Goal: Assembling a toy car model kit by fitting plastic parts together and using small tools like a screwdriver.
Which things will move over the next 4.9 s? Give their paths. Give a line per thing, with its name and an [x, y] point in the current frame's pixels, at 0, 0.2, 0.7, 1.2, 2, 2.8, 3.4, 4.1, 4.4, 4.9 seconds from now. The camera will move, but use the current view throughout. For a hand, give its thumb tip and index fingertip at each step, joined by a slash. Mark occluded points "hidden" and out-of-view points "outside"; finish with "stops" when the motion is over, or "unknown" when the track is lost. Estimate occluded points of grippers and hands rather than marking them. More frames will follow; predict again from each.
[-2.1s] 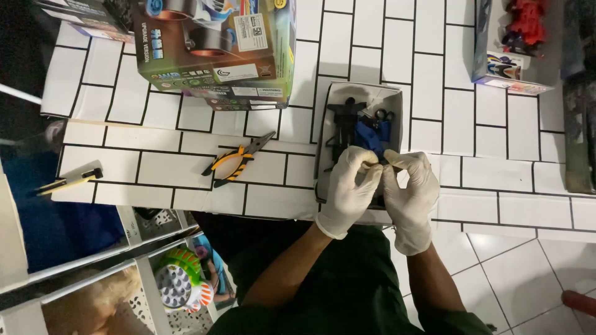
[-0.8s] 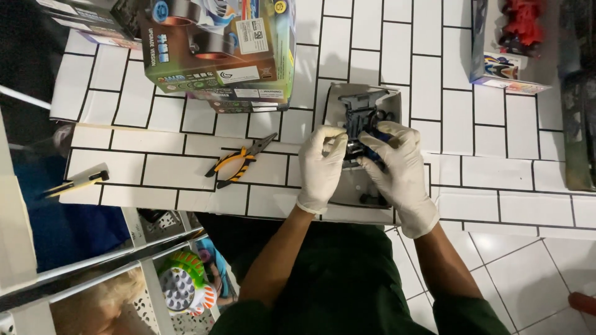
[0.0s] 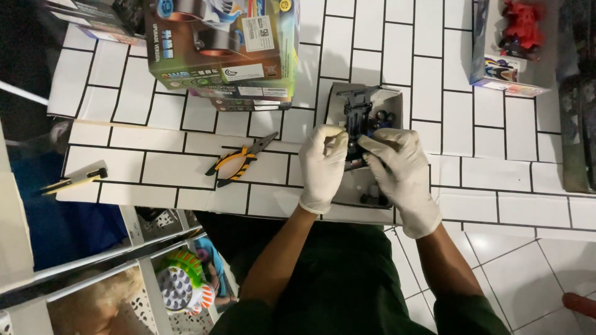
cardboard box tray with blue car parts: [363, 145] [363, 145] [363, 145] [363, 145] [363, 145] [360, 146] [369, 135] [354, 173] [356, 174] [351, 164]
box lid with blue race car picture: hidden hidden hidden hidden hidden hidden [328, 131] [378, 103] [413, 58] [370, 99]
black toy car chassis: [358, 123] [360, 127] [361, 121] [373, 124] [357, 146] [351, 144] [351, 144] [351, 144] [351, 144] hidden
left hand: [345, 137]/[345, 140] [348, 138]/[347, 143] [352, 133]/[350, 134] [360, 132]/[358, 134] [352, 141]/[348, 138] [332, 159]/[324, 140] [337, 162]/[324, 139] [295, 183]/[303, 168] [305, 181]/[311, 169] [328, 131]/[325, 117]
right hand: [371, 155]/[367, 145] [360, 156]/[354, 147] [360, 148]/[357, 140] [372, 146]/[366, 139] [409, 169]/[408, 162] [383, 112]/[381, 97] [402, 66]/[401, 70] [394, 100]/[390, 101] [466, 22]/[469, 21] [372, 162]/[368, 136]

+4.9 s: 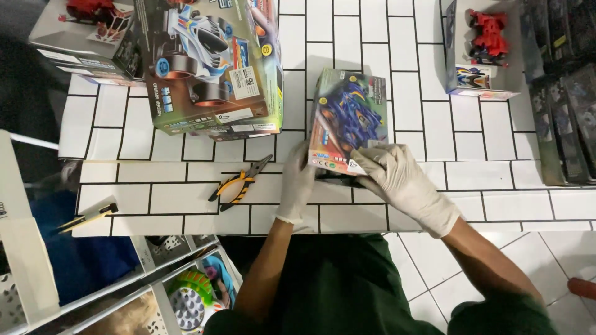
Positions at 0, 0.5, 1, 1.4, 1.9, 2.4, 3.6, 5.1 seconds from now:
box lid with blue race car picture: [350, 122] [345, 130] [347, 136] [349, 129] [331, 108] [310, 74] stops
cardboard box tray with sticker sheet: [484, 47] [484, 47] [484, 47] [484, 47] [484, 47] [482, 59] [379, 164] [377, 168]
red toy car body shell: [489, 36] [489, 36] [489, 36] [489, 36] [489, 36] [489, 36] [380, 169] [378, 178]
left hand: [317, 149]/[313, 136] [313, 183]/[305, 148] [316, 192]/[314, 158] [344, 185]/[358, 161] [335, 153]/[339, 135] [318, 126]/[318, 97] [342, 193]/[348, 171] [381, 172]/[367, 159]
right hand: [360, 176]/[353, 154] [345, 190]/[340, 184] [370, 196]/[392, 160] [364, 192]/[371, 182] [377, 162]/[384, 129] [469, 111]/[461, 100] [366, 208]/[384, 141] [395, 148]/[396, 149]

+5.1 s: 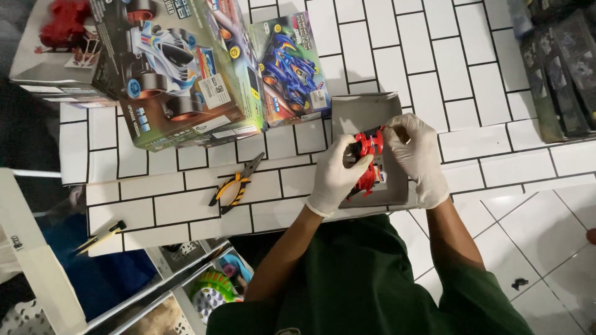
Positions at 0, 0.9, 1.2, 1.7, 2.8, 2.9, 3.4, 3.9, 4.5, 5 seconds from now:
red toy car body shell: [369, 160] [370, 157] [366, 151] [368, 150] [370, 147] [366, 145] [362, 134] [349, 132] [351, 128] [354, 128]
black toy car chassis with motor: [354, 152] [356, 152] [355, 152] [360, 146] [364, 146] [359, 144] [349, 131] [338, 133] [340, 129] [339, 127]
left hand: [371, 154]/[356, 143] [378, 154]/[360, 141] [374, 147]/[355, 134] [375, 149]/[362, 133] [376, 150]/[366, 132] [371, 146]/[361, 130] [359, 127]/[348, 113] [340, 118]/[322, 105] [357, 127]/[338, 101] [359, 125]/[338, 101]
right hand: [384, 127]/[385, 128] [379, 135]/[377, 129] [384, 130]/[383, 123] [372, 130]/[375, 131] [381, 133]/[381, 134] [383, 132]/[382, 130] [352, 178]/[370, 124] [357, 170]/[361, 142] [363, 157]/[362, 155] [369, 153]/[374, 127]

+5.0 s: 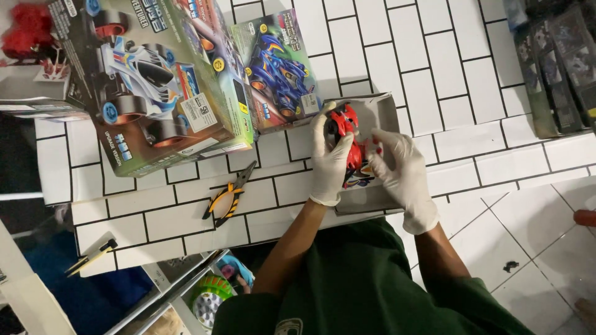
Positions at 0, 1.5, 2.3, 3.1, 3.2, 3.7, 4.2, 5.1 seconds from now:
red toy car body shell: [350, 140] [366, 147] [368, 147] [375, 146] stops
black toy car chassis with motor: [334, 136] [331, 147] [344, 152] [352, 124] [347, 121] [346, 125] [344, 126] [338, 132]
left hand: [355, 133]/[332, 108] [306, 130]/[304, 111] [323, 117]/[327, 105] [354, 141]/[338, 122] [360, 146]/[340, 126] [355, 145]/[347, 129] [355, 147]/[341, 135] [356, 143]/[342, 133]
right hand: [366, 160]/[371, 133] [365, 161]/[373, 140] [365, 148]/[365, 145] [368, 144]/[373, 135] [369, 143]/[375, 131] [370, 147]/[374, 145] [377, 150]/[375, 139] [358, 164]/[360, 158]

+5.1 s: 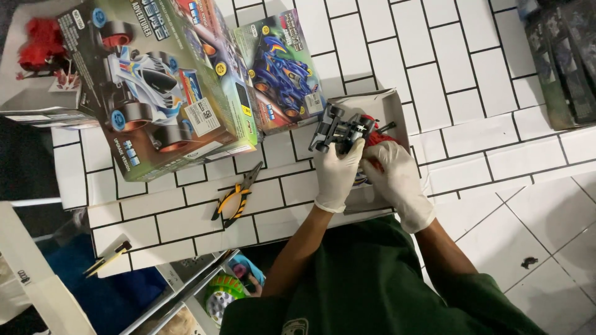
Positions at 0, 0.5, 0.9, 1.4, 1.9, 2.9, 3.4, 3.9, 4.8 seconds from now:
black toy car chassis with motor: [342, 130] [344, 131] [352, 123] [347, 124] [389, 110] [373, 127] [350, 131] [351, 124] [351, 124]
thin metal axle with black wheel: [386, 128] [386, 128] hidden hidden hidden [416, 136] [399, 136] [370, 152] [380, 143]
left hand: [360, 141]/[346, 131] [362, 144]/[348, 132] [368, 146]/[354, 140] [360, 150]/[346, 137] [329, 145]/[336, 139] [361, 148]/[352, 142] [357, 149]/[341, 143] [369, 154]/[365, 151] [375, 143]/[375, 139]
right hand: [364, 162]/[365, 155] [381, 145]/[383, 142] [368, 139]/[373, 136] [413, 125]/[397, 123] [392, 129]/[391, 131] [400, 133]/[404, 130] [389, 144]/[387, 128] [367, 153]/[370, 143] [384, 145]/[385, 135]

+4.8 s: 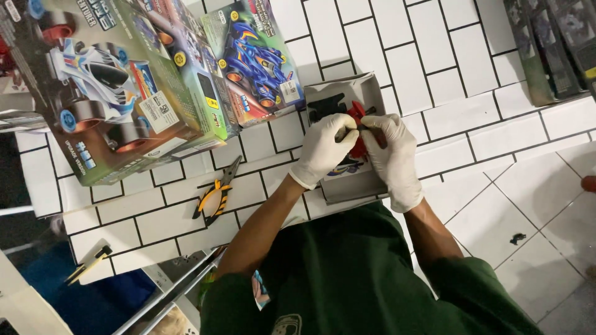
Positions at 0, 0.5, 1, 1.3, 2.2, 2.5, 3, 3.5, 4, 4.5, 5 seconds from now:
black toy car chassis with motor: [329, 112] [329, 112] [329, 112] [329, 112] [329, 112] [329, 112] [329, 112] [329, 112] [329, 112] [333, 126] [319, 125]
thin metal axle with black wheel: [359, 129] [346, 127] hidden hidden hidden hidden hidden hidden hidden hidden hidden
left hand: [355, 130]/[354, 126] [342, 132]/[346, 121] [343, 133]/[346, 114] [347, 136]/[347, 113] [347, 133]/[344, 113] [350, 131]/[340, 129] [351, 130]/[342, 130] [349, 132]/[348, 133] [325, 122]/[315, 128] [330, 123]/[328, 117] [331, 124]/[320, 111]
right hand: [363, 131]/[364, 121] [375, 125]/[361, 121] [347, 141]/[345, 136] [339, 142]/[339, 136] [343, 137]/[342, 127] [344, 132]/[345, 125] [350, 132]/[349, 127] [365, 129]/[359, 121] [358, 132]/[358, 128] [354, 124]/[358, 120] [345, 118]/[355, 108]

